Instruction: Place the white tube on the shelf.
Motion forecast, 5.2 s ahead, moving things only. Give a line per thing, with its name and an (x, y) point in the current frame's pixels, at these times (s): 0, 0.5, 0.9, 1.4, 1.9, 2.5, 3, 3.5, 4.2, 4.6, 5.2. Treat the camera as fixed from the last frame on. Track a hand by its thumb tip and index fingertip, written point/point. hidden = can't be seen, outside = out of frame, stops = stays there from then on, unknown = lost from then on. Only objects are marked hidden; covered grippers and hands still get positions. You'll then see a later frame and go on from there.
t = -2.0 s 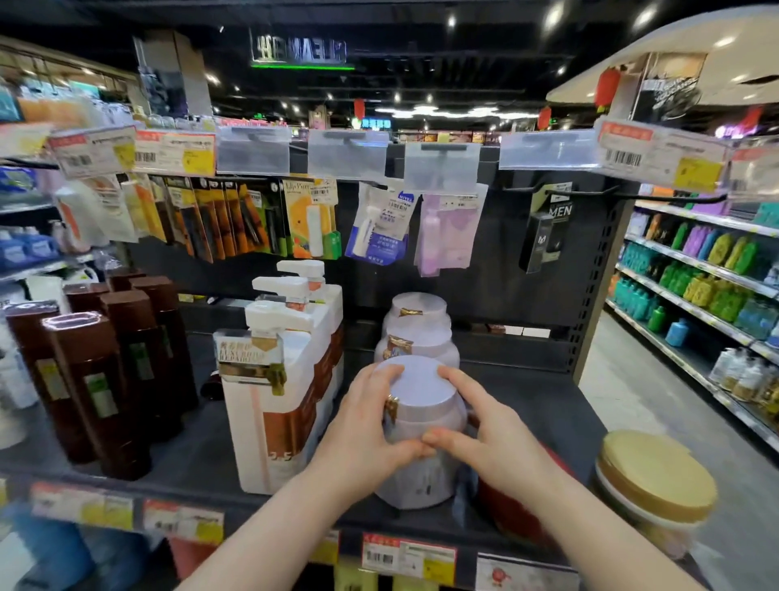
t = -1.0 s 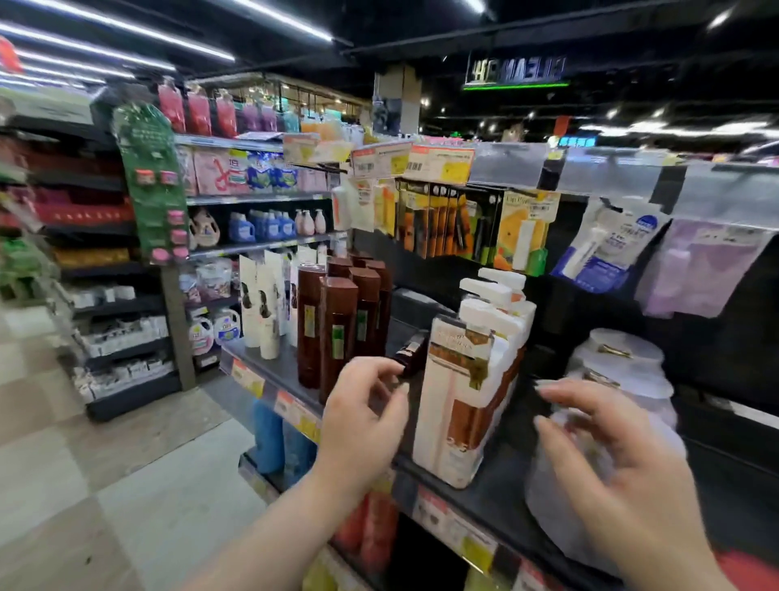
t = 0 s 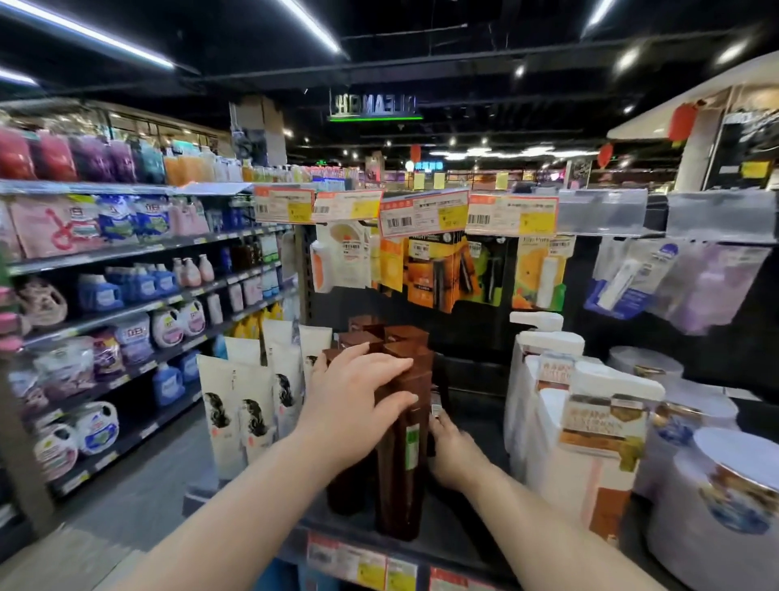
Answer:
brown shampoo bottle: (435, 412) (453, 446) (455, 454) (462, 448) (484, 377) (486, 369) (472, 354) (462, 359) (436, 375) (433, 373) (431, 360)
right hand: (427, 456)/(422, 406) (437, 479)/(449, 443) (435, 471)/(452, 462) (444, 441)/(479, 422) (481, 371)/(469, 358) (451, 363)/(469, 334) (455, 340)/(459, 320) (453, 343)/(459, 315) (435, 360)/(427, 336) (426, 345)/(421, 329) (433, 347)/(436, 333)

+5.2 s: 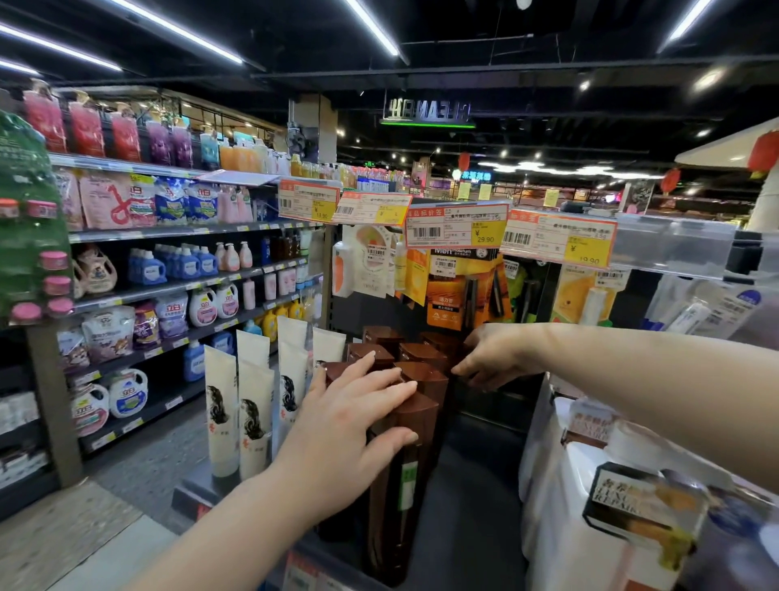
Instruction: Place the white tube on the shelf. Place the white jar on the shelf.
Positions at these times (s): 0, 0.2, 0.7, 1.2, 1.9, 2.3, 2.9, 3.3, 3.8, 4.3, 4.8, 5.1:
brown shampoo bottle: (337, 522) (337, 522) (341, 451) (338, 456) (336, 461) (330, 463) stops
white tube with black figure: (222, 412) (222, 412) (222, 412) (222, 412) (222, 412) (222, 412) (212, 417) (217, 412) (219, 413) (217, 412) (210, 414) (197, 417)
white tube with black figure: (254, 422) (254, 422) (254, 422) (254, 422) (254, 422) (254, 422) (248, 432) (259, 430) (269, 427) (272, 428) (263, 432) (254, 435)
left hand: (417, 424)/(423, 368) (417, 429)/(423, 366) (358, 400)/(355, 339) (354, 408)/(359, 356) (359, 415)/(361, 349) (238, 343)/(236, 322) (240, 400)/(228, 344) (248, 396)/(212, 333) (244, 399)/(212, 332) (235, 407)/(202, 335) (238, 413)/(200, 337) (218, 402)/(191, 323)
right hand: (449, 371)/(456, 355) (464, 378)/(462, 365) (383, 403)/(394, 376) (389, 440)/(386, 378) (376, 439)/(383, 375) (291, 367)/(307, 353) (241, 386)/(264, 353) (266, 376)/(274, 365) (277, 365)/(279, 363) (285, 365)/(283, 365) (263, 375)/(274, 365) (260, 351)/(278, 343)

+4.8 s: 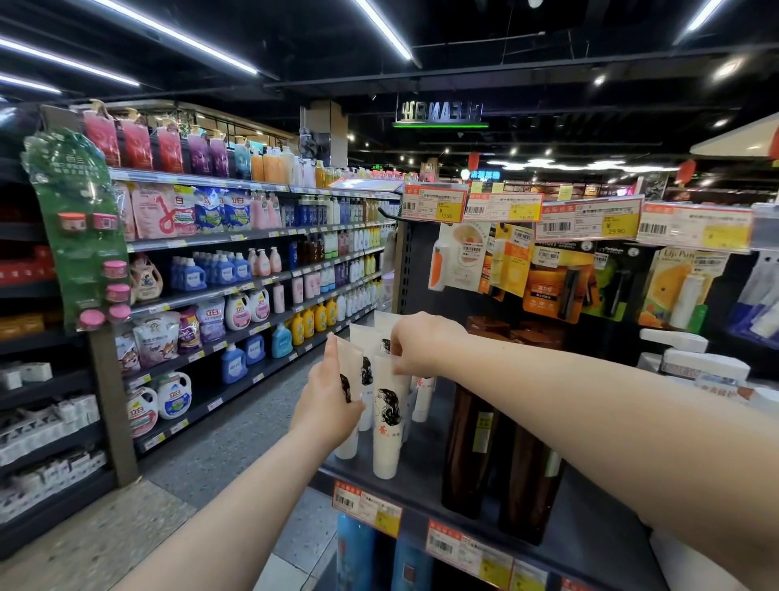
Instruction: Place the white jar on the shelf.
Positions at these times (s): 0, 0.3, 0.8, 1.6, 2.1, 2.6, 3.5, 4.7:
left hand: (363, 397)/(326, 329) (354, 386)/(326, 316) (507, 368)/(498, 313) outside outside outside outside outside
right hand: (393, 361)/(396, 353) (397, 339)/(405, 332) (578, 336)/(577, 336) outside outside outside outside outside

